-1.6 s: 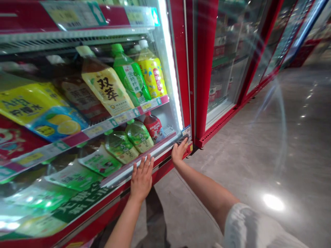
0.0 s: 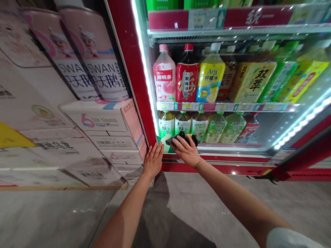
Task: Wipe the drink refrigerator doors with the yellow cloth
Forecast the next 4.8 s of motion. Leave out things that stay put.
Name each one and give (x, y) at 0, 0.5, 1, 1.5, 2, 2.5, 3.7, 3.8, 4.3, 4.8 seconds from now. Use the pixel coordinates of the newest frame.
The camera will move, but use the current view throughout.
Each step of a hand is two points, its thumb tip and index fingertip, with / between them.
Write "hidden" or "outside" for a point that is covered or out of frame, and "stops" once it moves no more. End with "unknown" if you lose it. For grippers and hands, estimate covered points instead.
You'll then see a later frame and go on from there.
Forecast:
gray and yellow cloth: (182, 141) (171, 137) (166, 144) (164, 150) (164, 154) (199, 156) (235, 151) (237, 150) (279, 148) (288, 132)
left hand: (159, 158)/(164, 145) (157, 163)/(158, 149) (155, 167)/(156, 152) (145, 177)/(149, 162) (144, 181)/(150, 165) (160, 172)/(168, 157) (199, 157)/(214, 151) (198, 156)/(214, 150) (225, 158)/(241, 153) (259, 149)/(274, 138)
right hand: (178, 149)/(171, 147) (165, 147)/(158, 142) (159, 152)/(152, 148) (156, 159)/(148, 156) (158, 165)/(150, 162) (195, 166)/(187, 166) (225, 160)/(218, 157) (229, 160)/(222, 157) (271, 156)/(262, 154) (284, 142)/(280, 137)

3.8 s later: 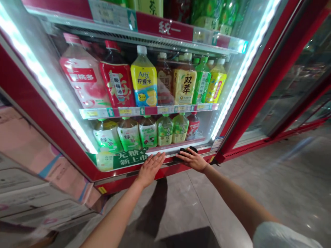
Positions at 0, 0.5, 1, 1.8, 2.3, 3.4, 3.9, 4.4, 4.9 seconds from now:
gray and yellow cloth: (188, 151) (216, 142) (218, 129) (230, 102) (215, 109) (250, 111) (246, 128) (243, 135) (248, 128)
left hand: (154, 167)/(166, 158) (178, 162)/(190, 153) (203, 147)/(210, 135) (202, 146)/(205, 135) (201, 144)/(209, 131) (231, 132)/(239, 119) (233, 132)/(240, 120) (233, 133)/(240, 121) (237, 131)/(249, 120)
right hand: (183, 163)/(177, 161) (212, 150)/(207, 150) (217, 137)/(214, 134) (224, 114)/(222, 112) (212, 122)/(208, 117) (248, 120)/(246, 117) (242, 132)/(239, 131) (240, 142)/(237, 140) (248, 136)/(244, 134)

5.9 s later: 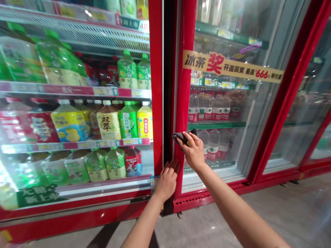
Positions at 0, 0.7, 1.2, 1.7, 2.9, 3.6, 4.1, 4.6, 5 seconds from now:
gray and yellow cloth: (185, 136) (188, 106) (187, 91) (192, 100) outside outside outside outside outside
left hand: (172, 178)/(180, 170) (174, 154)/(178, 144) (178, 149)/(181, 133) (182, 146)/(188, 129) (173, 40)/(180, 23) outside outside outside outside
right hand: (184, 145)/(176, 140) (191, 117)/(181, 107) (187, 102)/(180, 91) (187, 112)/(182, 101) outside outside outside outside outside

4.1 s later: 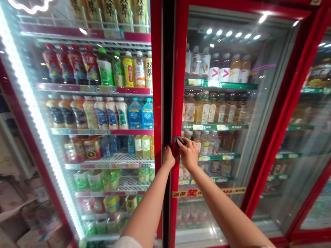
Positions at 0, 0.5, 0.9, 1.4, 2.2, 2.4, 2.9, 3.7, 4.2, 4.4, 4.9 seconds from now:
gray and yellow cloth: (180, 142) (182, 144) (189, 142) (225, 141) (264, 148) (276, 153) (278, 154) (319, 187) outside outside outside
red-framed glass refrigerator door with yellow banner: (222, 138) (222, 138) (222, 138) (222, 138) (222, 138) (222, 138) (239, 125) (267, 137) (314, 163) (323, 165) (226, 170)
left hand: (178, 152)/(174, 146) (178, 152)/(174, 147) (177, 159)/(181, 145) (195, 158)/(207, 148) (247, 160)/(253, 151) (258, 158)/(260, 148) (263, 143)/(258, 141) (322, 185)/(306, 168) outside outside outside
right hand: (181, 148)/(176, 141) (182, 148)/(175, 142) (189, 146)/(187, 136) (224, 146)/(223, 136) (267, 154)/(261, 145) (276, 157)/(275, 148) (279, 154)/(275, 146) (315, 182)/(298, 167) outside outside outside

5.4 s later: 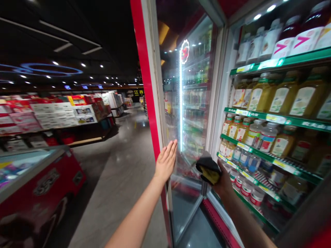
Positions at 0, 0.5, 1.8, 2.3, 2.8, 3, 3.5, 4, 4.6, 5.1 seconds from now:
gray and yellow cloth: (208, 169) (191, 142) (153, 41) (138, 29) (146, 25) (142, 35) (142, 37) (151, 43) (182, 40) (195, 46)
red-framed glass refrigerator door with yellow banner: (184, 121) (178, 123) (173, 113) (173, 108) (174, 109) (174, 108) (172, 108) (170, 111) (167, 106) (166, 106)
left hand: (171, 156)/(177, 144) (160, 148)/(165, 138) (147, 78)/(144, 62) (144, 72)/(140, 56) (143, 74)/(142, 58) (143, 74)/(142, 59) (144, 74)/(143, 62) (148, 74)/(149, 62) (166, 66)/(163, 51) (165, 66)/(162, 50)
right hand: (213, 160)/(207, 162) (190, 140)/(192, 134) (154, 48)/(148, 34) (142, 40)/(128, 17) (143, 37)/(132, 20) (141, 39)/(129, 24) (143, 42)/(131, 29) (155, 51)/(146, 36) (176, 50)/(175, 36) (187, 52)/(187, 41)

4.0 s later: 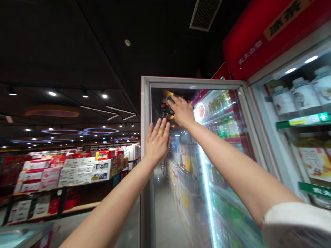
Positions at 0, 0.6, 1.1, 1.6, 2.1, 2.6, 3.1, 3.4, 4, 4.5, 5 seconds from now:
gray and yellow cloth: (174, 105) (208, 97) (225, 101) (230, 100) (229, 96) (243, 103) (246, 100) (239, 90) (231, 102) (227, 100) (240, 102)
red-framed glass refrigerator door with yellow banner: (199, 179) (203, 166) (203, 165) (202, 157) (201, 153) (201, 151) (203, 150) (201, 149) (200, 150) (199, 151) (197, 151)
left hand: (169, 136)/(171, 122) (190, 124)/(187, 110) (190, 124)/(185, 110) (215, 121)/(212, 106) (216, 120)/(213, 105) (216, 120)/(212, 105) (217, 119)/(215, 104) (216, 119)/(213, 105) stops
right hand: (178, 111)/(169, 100) (202, 107)/(199, 96) (216, 107)/(214, 98) (226, 106)/(221, 98) (225, 101)/(221, 93) (239, 108)/(235, 99) (241, 104)/(238, 97) (234, 97)/(230, 89) (231, 109)/(223, 102) (227, 105)/(220, 99) (235, 107)/(231, 98)

